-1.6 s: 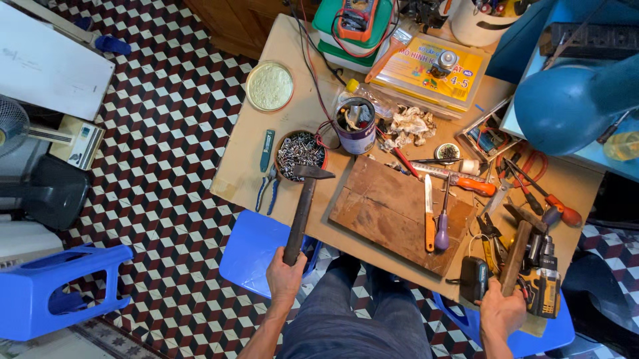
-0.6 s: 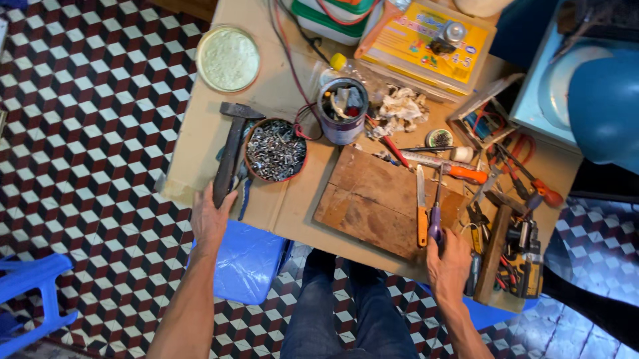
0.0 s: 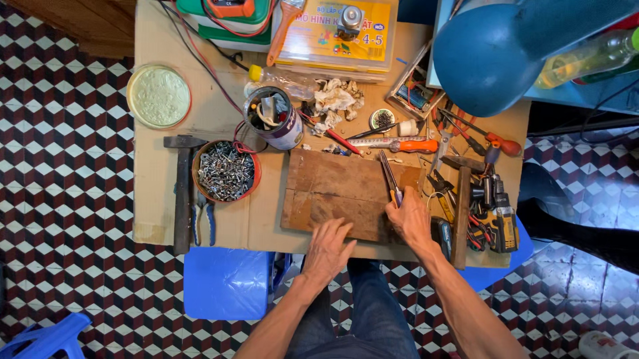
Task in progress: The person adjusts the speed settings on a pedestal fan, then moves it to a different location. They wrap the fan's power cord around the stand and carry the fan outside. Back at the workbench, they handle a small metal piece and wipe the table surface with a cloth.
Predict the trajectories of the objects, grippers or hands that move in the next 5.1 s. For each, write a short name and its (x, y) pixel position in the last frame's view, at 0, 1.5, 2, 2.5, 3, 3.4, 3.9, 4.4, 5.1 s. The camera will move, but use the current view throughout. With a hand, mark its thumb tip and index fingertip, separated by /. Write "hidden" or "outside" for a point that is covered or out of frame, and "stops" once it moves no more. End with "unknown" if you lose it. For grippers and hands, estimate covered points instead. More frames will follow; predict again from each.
purple-handled screwdriver: (395, 191) (430, 165) (430, 165) (430, 165) (431, 165) (430, 167) (425, 174) (408, 179) (391, 192)
knife with orange handle: (388, 182) (401, 158) stops
thin metal rod: hidden (406, 202) (360, 198) hidden hidden hidden hidden hidden hidden
left hand: (353, 243)/(349, 223) (397, 194)/(394, 187) (349, 198)/(349, 191) (217, 178)/(214, 169) (391, 170)/(394, 161) (405, 150)/(412, 133) (401, 167)/(404, 143) (403, 161)/(402, 143) (375, 167)/(371, 151)
right hand: (392, 201)/(402, 197) (416, 204)/(420, 197) (373, 192)/(371, 188) (260, 183)/(264, 172) (440, 169)/(447, 161) (445, 168)/(450, 167) (429, 173)/(434, 172) (406, 178)/(417, 158) (434, 143)/(432, 140)

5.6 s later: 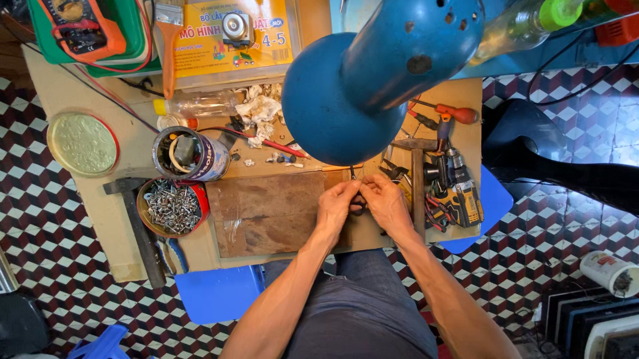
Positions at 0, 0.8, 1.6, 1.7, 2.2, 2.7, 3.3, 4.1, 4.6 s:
thin metal rod: (359, 181) hidden hidden hidden hidden hidden hidden hidden (380, 196)
crumpled white tissue: (258, 108) (258, 108) (258, 108) (258, 108) (258, 108) (258, 108) (260, 116) (285, 101) (285, 101)
left hand: (355, 183)/(361, 185) (269, 164)/(265, 159) (274, 143)/(267, 141) (272, 145)/(263, 138) (274, 146)/(268, 143) (287, 166)/(285, 165) (240, 197)/(237, 192) (200, 217)/(193, 202) (200, 204)/(185, 197)
right hand: (361, 186)/(358, 186) (367, 159)/(367, 147) (296, 148)/(303, 151) (294, 144)/(299, 142) (292, 141)/(299, 140) (296, 161)/(291, 160) (268, 135)/(266, 127) (310, 196)/(316, 195) (373, 214)/(371, 216)

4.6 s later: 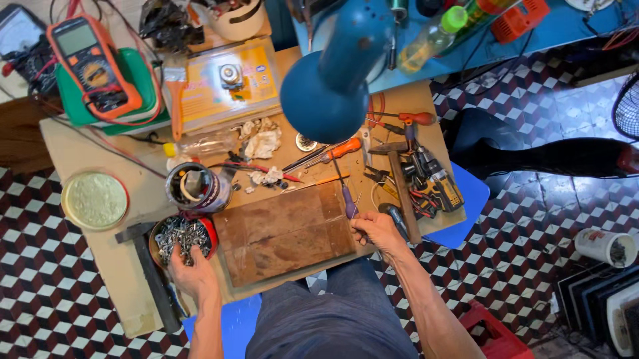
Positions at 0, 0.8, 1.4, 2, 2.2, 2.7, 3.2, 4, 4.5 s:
thin metal rod: (356, 204) (423, 181) (411, 189) (344, 216) (318, 222) (309, 234) (336, 208) (362, 170) (377, 139)
left hand: (196, 246)/(181, 242) (389, 138)/(376, 141) (367, 162)/(365, 161) (297, 206)/(292, 196) (195, 256)/(193, 250) (296, 238)/(294, 224) (321, 207)/(331, 205) (267, 166)/(265, 163) (345, 141)/(340, 134)
right hand: (354, 221)/(353, 224) (418, 195)/(413, 195) (409, 202)/(407, 203) (348, 224)/(347, 227) (317, 242)/(318, 242) (304, 251)/(306, 252) (339, 212)/(338, 207) (378, 167)/(377, 166) (393, 138)/(392, 137)

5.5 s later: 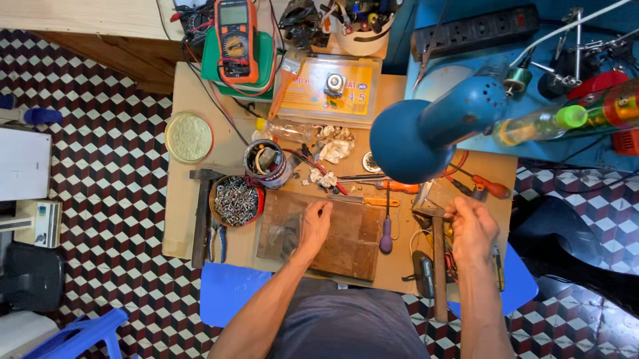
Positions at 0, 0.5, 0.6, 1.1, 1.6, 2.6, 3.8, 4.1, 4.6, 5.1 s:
thin metal rod: (435, 204) (393, 223) (386, 220) (359, 212) (359, 214) (350, 223) hidden hidden hidden (402, 252)
clear plastic bottle with yellow cap: (286, 130) (286, 130) (286, 130) (287, 129) (221, 115) (229, 125) stops
small white jar with red label: hidden hidden hidden hidden (245, 129) hidden (344, 245) (352, 234) (381, 242) (347, 241)
white jar lid: hidden hidden hidden hidden (245, 127) hidden (342, 246) (340, 254) (369, 265) (360, 246)
left hand: (330, 204)/(329, 205) (256, 132)/(248, 124) (252, 119)/(246, 113) (276, 134)/(263, 116) (220, 117)/(206, 103) (285, 126)/(266, 122) (322, 271)/(348, 252) (356, 257)/(353, 234) (380, 263)/(377, 243) (330, 211)/(352, 203)
right hand: (461, 200)/(463, 200) (408, 232)/(409, 230) (401, 230)/(402, 228) (374, 222)/(375, 221) (373, 223)/(374, 222) (365, 232)/(365, 231) (365, 210)/(360, 207) (374, 206)/(365, 201) (390, 213)/(387, 204) (419, 264)/(417, 257)

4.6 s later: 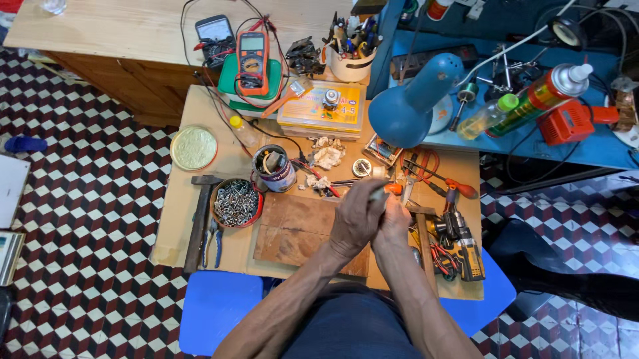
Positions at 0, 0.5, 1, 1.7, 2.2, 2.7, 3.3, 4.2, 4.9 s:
thin metal rod: hidden (400, 191) (367, 203) hidden hidden hidden hidden hidden hidden
small white jar with red label: (380, 199) (353, 198) (364, 211) (364, 213) (362, 229) (344, 227) (341, 215) (333, 205) (339, 193)
white jar lid: (377, 194) (367, 193) (359, 191) (352, 193) (355, 219) (335, 218) (335, 204) (326, 193) (334, 186)
left hand: (385, 195)/(381, 180) (342, 168)/(357, 168) (350, 182)/(369, 180) (340, 180)/(360, 176) (359, 219)/(362, 200) (346, 217)/(343, 197) (327, 197)/(334, 181) (332, 202)/(330, 173) (328, 191)/(324, 167)
right hand: (383, 192)/(380, 188) (414, 195)/(412, 196) (371, 201)/(367, 202) (384, 216)/(388, 197) (343, 240)/(352, 220) (331, 237)/(342, 225) (321, 226)/(334, 216) (313, 215)/(331, 202) (319, 204)/(334, 181)

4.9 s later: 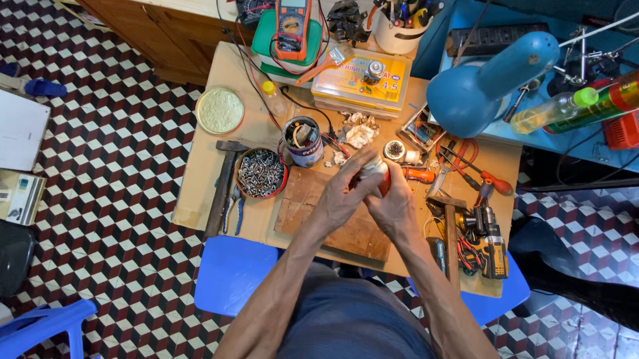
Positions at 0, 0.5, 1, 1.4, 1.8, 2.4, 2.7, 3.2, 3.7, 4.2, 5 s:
small white jar with red label: (376, 177) (375, 174) (381, 142) (385, 152) stops
white jar lid: (372, 169) (379, 177) (389, 152) (397, 169) stops
purple tin can of odds and ends: (304, 141) (305, 135) (310, 134) (247, 113) (251, 123) stops
crumpled white tissue: (360, 135) (360, 135) (360, 135) (360, 135) (360, 135) (360, 135) (360, 135) (360, 135) (365, 146) (326, 140) (347, 155)
small stained tissue scrap: (359, 119) (359, 119) (359, 119) (359, 119) (359, 119) (359, 119) (359, 119) (359, 119) (359, 119) (359, 119) (379, 122)
left hand: (378, 178)/(374, 150) (315, 149)/(284, 114) (323, 130)/(296, 94) (262, 103)/(225, 73) (278, 118)/(263, 99) (317, 140)/(314, 134) (258, 155)/(251, 153) (351, 164)/(347, 150) (368, 159)/(372, 145) (328, 141)/(325, 136) (348, 162)/(343, 152)
right hand: (361, 189)/(381, 166) (363, 174)/(377, 156) (370, 147)/(394, 129) (335, 155)/(338, 143) (322, 144)/(321, 136) (340, 140)/(341, 146) (273, 160)/(275, 157) (363, 186)/(367, 175) (386, 195)/(392, 190) (367, 160)/(370, 156) (379, 119)/(382, 114)

